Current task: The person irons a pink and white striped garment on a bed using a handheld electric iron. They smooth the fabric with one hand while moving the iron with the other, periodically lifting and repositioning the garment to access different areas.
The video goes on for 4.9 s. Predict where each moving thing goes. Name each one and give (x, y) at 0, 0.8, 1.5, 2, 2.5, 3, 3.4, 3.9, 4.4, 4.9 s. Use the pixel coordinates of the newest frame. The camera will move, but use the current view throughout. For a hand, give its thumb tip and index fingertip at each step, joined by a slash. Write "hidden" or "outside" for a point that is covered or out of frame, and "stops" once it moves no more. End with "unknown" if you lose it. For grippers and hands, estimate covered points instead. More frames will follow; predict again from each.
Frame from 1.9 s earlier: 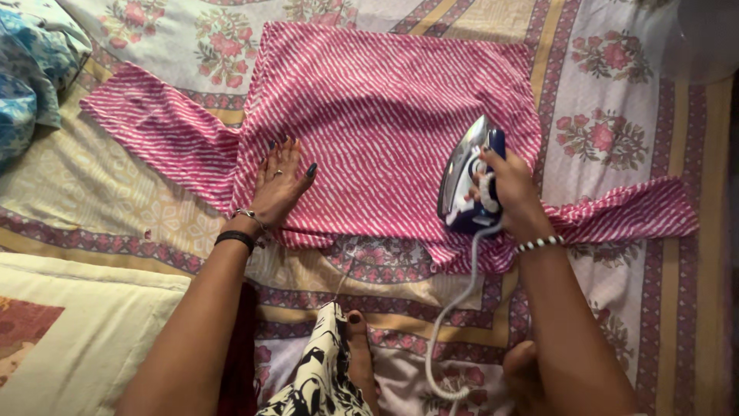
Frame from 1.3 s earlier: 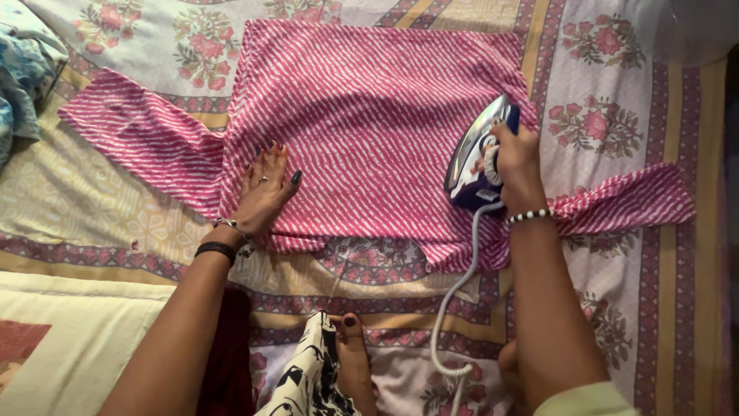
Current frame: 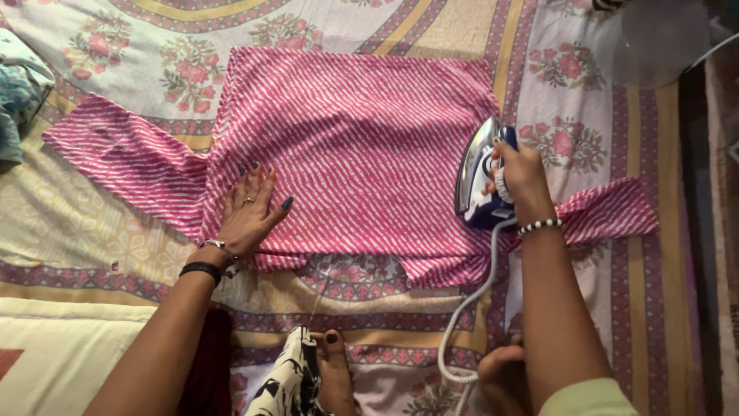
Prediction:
blue and silver electric iron: (485, 176) (428, 184) (381, 187) (356, 190) (340, 218) (328, 224) (323, 185) (320, 181) (302, 208) (284, 233)
left hand: (288, 208)/(270, 171) (286, 208)/(268, 170) (290, 211)/(272, 173) (286, 206)/(271, 171) (280, 208)/(268, 173) (278, 205)/(269, 173) (278, 205)/(269, 174) (257, 216)/(240, 179) (199, 204)/(216, 180) (136, 202)/(199, 180)
right hand: (496, 143)/(496, 156) (419, 161)/(432, 163) (368, 162)/(397, 164) (343, 171)/(375, 180) (327, 211)/(356, 205) (319, 222)/(341, 207) (304, 170)/(334, 174) (302, 164)/(337, 171) (290, 201)/(319, 193) (273, 236)/(289, 217)

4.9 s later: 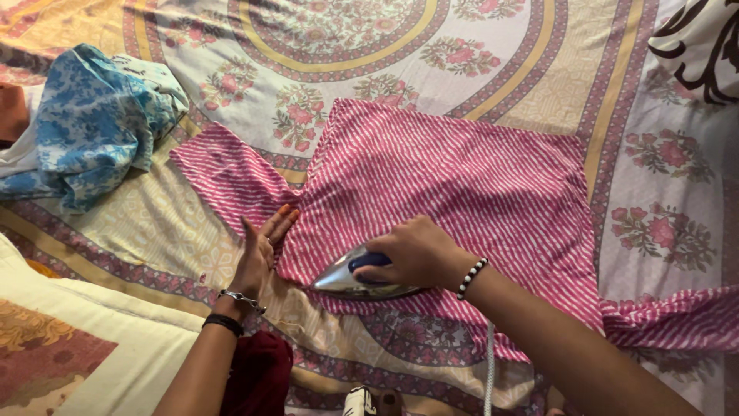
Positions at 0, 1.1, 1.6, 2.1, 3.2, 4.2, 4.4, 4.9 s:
blue and silver electric iron: (365, 274) (350, 261) (364, 244) (437, 211) (521, 196) (577, 207) (574, 230) (567, 204)
left hand: (239, 219)/(288, 207) (253, 222)/(283, 204) (327, 258)/(298, 211) (370, 245)/(345, 183) (395, 231)/(380, 182) (393, 231)/(378, 185) (394, 230)/(379, 185) (392, 236)/(376, 186)
right hand: (358, 275)/(370, 258) (342, 256)/(358, 242) (351, 230)/(374, 230) (438, 189)/(458, 192) (538, 176)/(545, 153) (598, 185)/(605, 159) (597, 212)/(606, 186) (585, 184)/(589, 160)

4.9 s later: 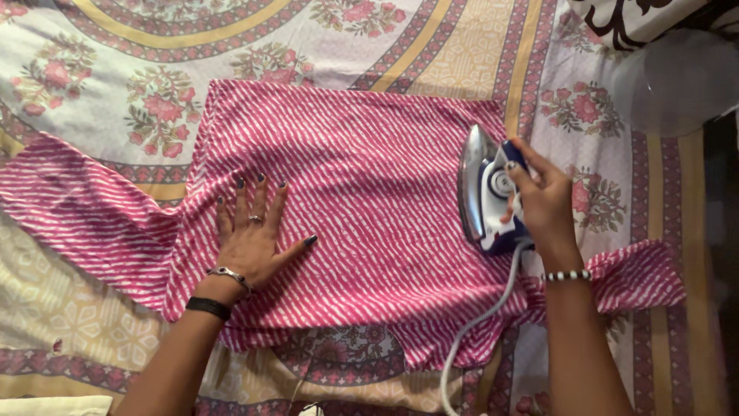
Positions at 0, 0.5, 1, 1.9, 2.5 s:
blue and silver electric iron: (491, 192) (449, 170) (436, 169) (376, 146) (363, 150)
left hand: (307, 244)/(279, 186) (467, 285)/(470, 270) (367, 264)/(363, 258) (277, 220)/(219, 137) (216, 150)/(172, 138)
right hand: (508, 169)/(511, 140) (462, 140)/(472, 111) (438, 141)/(448, 109) (378, 126)/(378, 95) (364, 126)/(367, 98)

